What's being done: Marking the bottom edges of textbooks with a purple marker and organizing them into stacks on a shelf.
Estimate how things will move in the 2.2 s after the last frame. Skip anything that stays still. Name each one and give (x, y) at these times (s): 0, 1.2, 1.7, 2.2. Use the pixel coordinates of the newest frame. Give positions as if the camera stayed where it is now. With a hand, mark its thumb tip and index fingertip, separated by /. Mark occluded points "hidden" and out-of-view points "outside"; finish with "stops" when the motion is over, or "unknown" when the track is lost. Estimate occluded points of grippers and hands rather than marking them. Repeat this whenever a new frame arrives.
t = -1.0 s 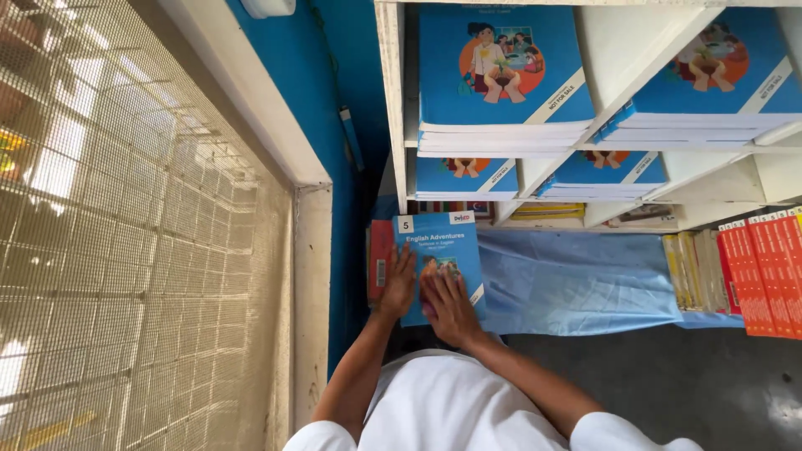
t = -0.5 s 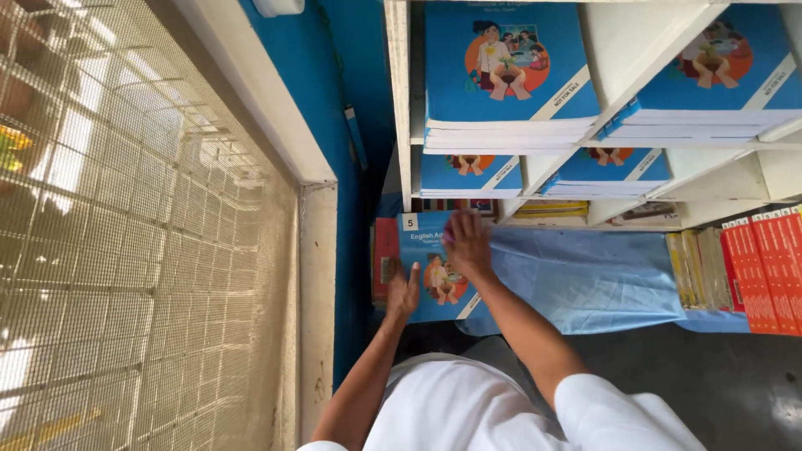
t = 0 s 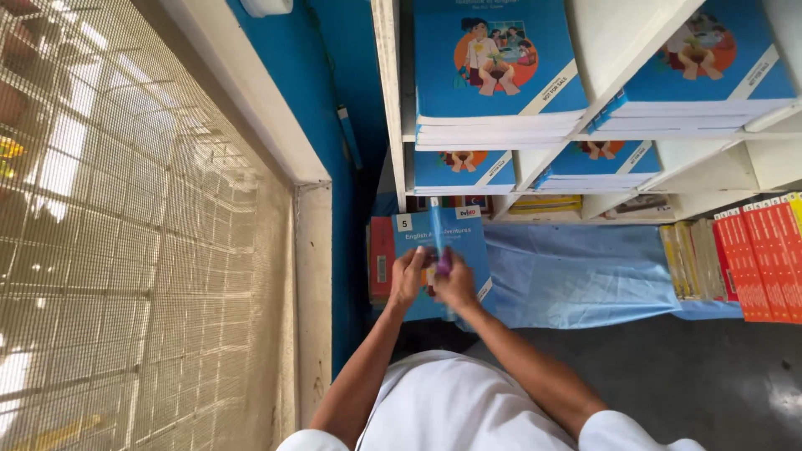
purple cloth: (444, 264) (500, 262) (471, 272) (446, 238)
left hand: (417, 247)/(431, 251) (405, 249)/(415, 252) (416, 258)/(393, 234) (427, 270)/(417, 240)
right hand: (437, 267)/(438, 253) (486, 273)/(468, 269) (476, 276)/(476, 251) (433, 239)/(438, 209)

